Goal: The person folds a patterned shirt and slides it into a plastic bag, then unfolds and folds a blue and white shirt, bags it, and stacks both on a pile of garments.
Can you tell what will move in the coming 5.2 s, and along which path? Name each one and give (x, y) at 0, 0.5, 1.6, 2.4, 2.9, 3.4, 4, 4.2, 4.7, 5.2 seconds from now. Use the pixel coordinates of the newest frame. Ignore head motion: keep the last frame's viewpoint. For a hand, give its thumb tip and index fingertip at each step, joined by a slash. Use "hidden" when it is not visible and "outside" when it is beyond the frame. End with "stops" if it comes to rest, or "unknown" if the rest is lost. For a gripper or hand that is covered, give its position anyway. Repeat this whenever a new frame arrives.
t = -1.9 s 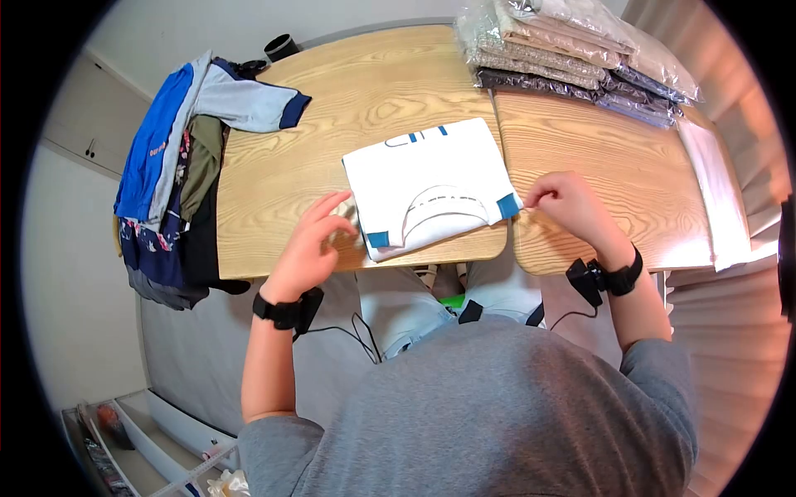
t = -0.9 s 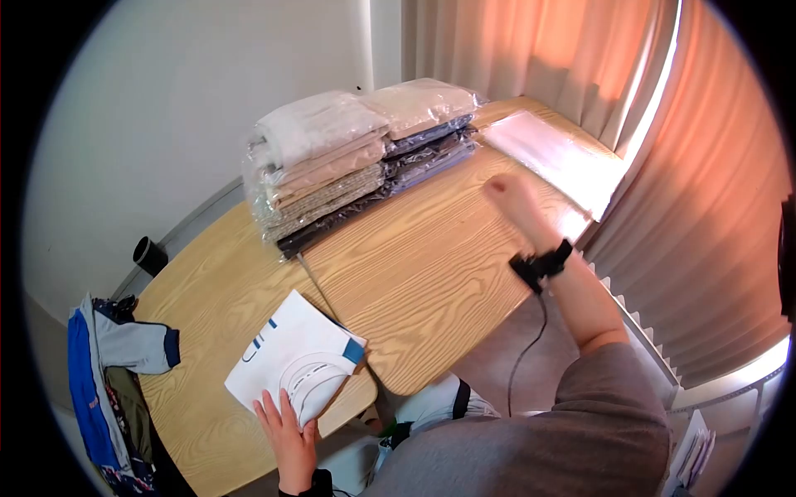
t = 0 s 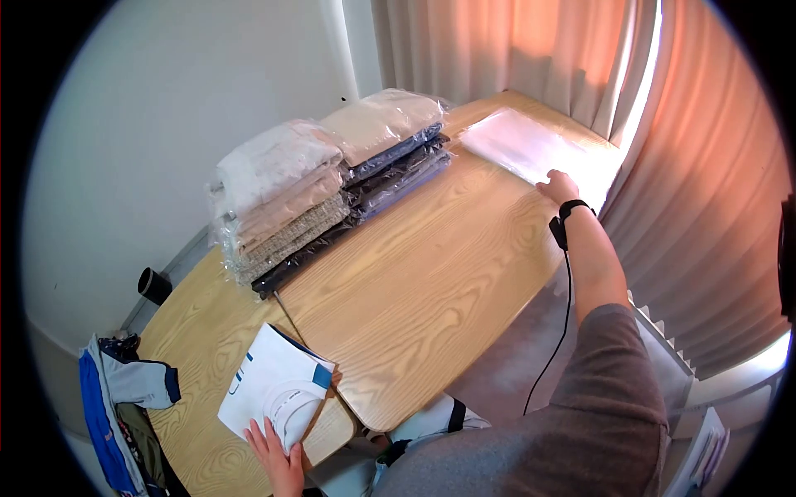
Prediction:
folded white shirt with blue trim: (276, 388) (276, 388) (276, 388) (276, 389) (273, 365) (391, 292) (350, 393) (345, 424) (310, 411) (293, 408)
clear plastic bag: (537, 153) (540, 154) (237, 451) (219, 444) (226, 440) (247, 408) (237, 421) (235, 419) (227, 424) (236, 431)
right hand: (543, 179)/(549, 177) (543, 161)/(544, 164) outside/(256, 494) (272, 393)/(276, 392) (274, 370)/(268, 363) (435, 294)/(407, 282) (372, 380)/(345, 382) (356, 403)/(333, 403) (315, 389)/(302, 397) (297, 412)/(286, 408)

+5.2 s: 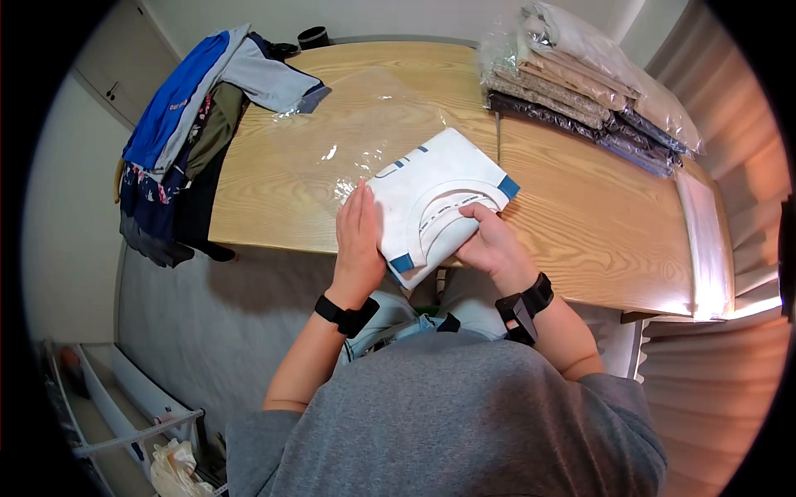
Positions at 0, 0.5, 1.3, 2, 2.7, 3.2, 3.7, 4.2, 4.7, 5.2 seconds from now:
folded white shirt with blue trim: (438, 203) (414, 190) (359, 160) (355, 131) (354, 132) (368, 143) (364, 147) (363, 162) (364, 181) (367, 184)
clear plastic bag: (386, 168) (370, 170) (364, 166) (365, 170) (375, 172) (385, 190) (384, 194) (378, 193) (369, 190) (367, 182)
left hand: (372, 228)/(369, 185) (399, 285)/(413, 282) (432, 288)/(411, 248) (406, 298)/(404, 262) (297, 166)/(297, 195) (312, 191)/(305, 202) (300, 226)/(316, 204) (300, 238)/(312, 224) (284, 217)/(303, 232) (294, 207)/(303, 230)
right hand: (460, 205)/(441, 195) (446, 195)/(426, 190) (378, 159)/(360, 160) (368, 128)/(356, 125) (417, 106)/(438, 124) (440, 152)/(457, 155) (476, 167)/(442, 152) (466, 187)/(448, 180) (457, 180)/(455, 193) (446, 158)/(452, 188)

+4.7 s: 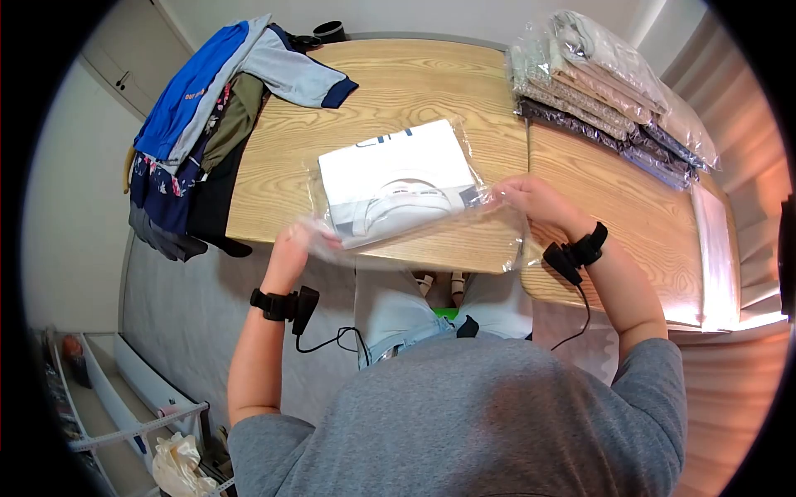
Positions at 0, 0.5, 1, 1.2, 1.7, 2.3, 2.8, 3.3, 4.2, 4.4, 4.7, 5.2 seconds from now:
folded white shirt with blue trim: (399, 183) (400, 185) (409, 183) (425, 187) (420, 186) stops
clear plastic bag: (404, 193) (400, 183) (410, 179) (426, 185) (420, 184) stops
left hand: (315, 216)/(332, 233) (322, 206)/(331, 230) (327, 200)/(332, 226) (337, 198)/(342, 225) (339, 199)/(349, 220) (406, 208)/(401, 158) (409, 215)/(400, 165) (409, 216)/(401, 164) (402, 222)/(399, 173) unknown
right hand: (494, 187)/(489, 199) (481, 163)/(485, 194) (502, 179)/(499, 195) (516, 183)/(512, 200) (402, 199)/(403, 166) (419, 199)/(410, 165) unknown

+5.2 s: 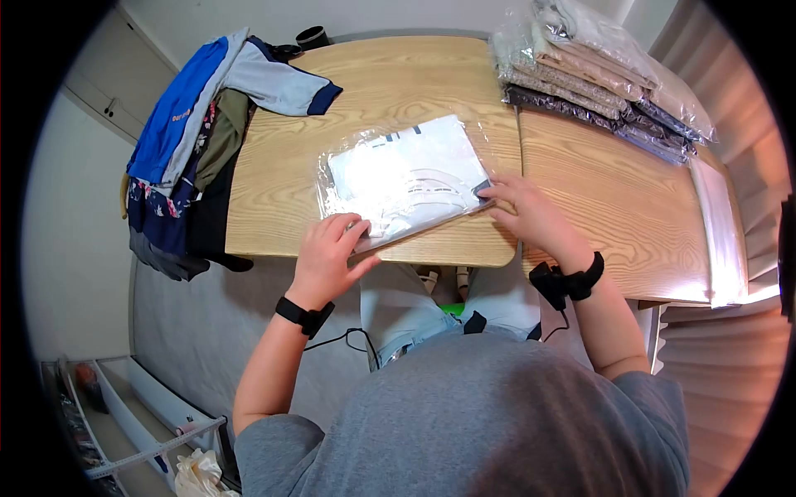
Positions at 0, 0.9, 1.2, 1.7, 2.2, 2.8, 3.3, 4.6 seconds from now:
folded white shirt with blue trim: (408, 181) (376, 155) (368, 142) (403, 156) (412, 194) (412, 194) (412, 194) (416, 187)
clear plastic bag: (405, 181) (376, 155) (368, 142) (403, 156) (412, 198) (412, 198) (412, 198) (416, 191)
left hand: (370, 251)/(369, 226) (283, 142)/(299, 142) (306, 181)/(301, 152) (323, 194)/(320, 202) (324, 207)/(311, 194) (406, 234)/(407, 188) (406, 233)/(407, 189) (359, 232)/(355, 245)
right hand: (496, 210)/(485, 191) (452, 158)/(438, 124) (441, 143)/(437, 130) (477, 161)/(475, 170) (512, 191)/(521, 157) (429, 224)/(419, 178) (428, 224)/(419, 179) (497, 172)/(489, 179)

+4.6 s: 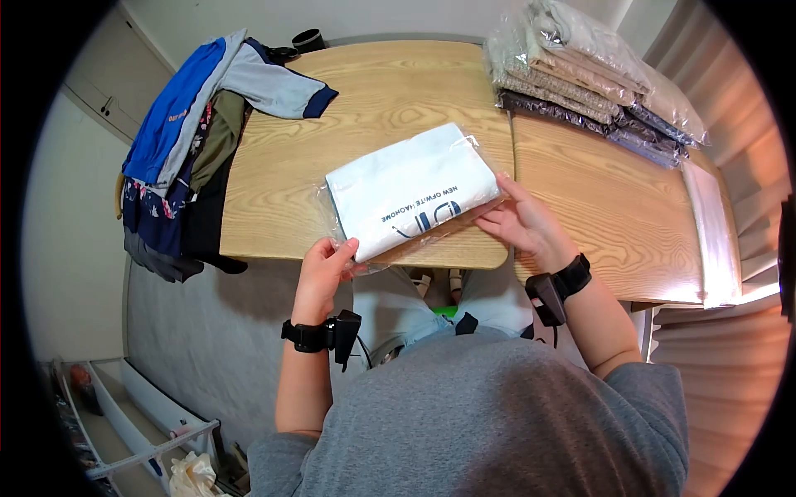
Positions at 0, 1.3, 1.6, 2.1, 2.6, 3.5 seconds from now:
folded white shirt with blue trim: (410, 190) (718, 92) (683, 83) (674, 90) stops
clear plastic bag: (410, 194) (719, 94) (684, 84) (675, 90) stops
left hand: (354, 234)/(350, 247) (403, 215)/(403, 236) (408, 221)/(410, 243) (409, 225)/(411, 244) (406, 222)/(405, 242) (200, 149)/(188, 146)
right hand: (490, 176)/(482, 182) (746, 123)/(741, 117) (700, 92)/(698, 91) (698, 96)/(684, 99) (693, 101)/(705, 97) (424, 186)/(419, 182)

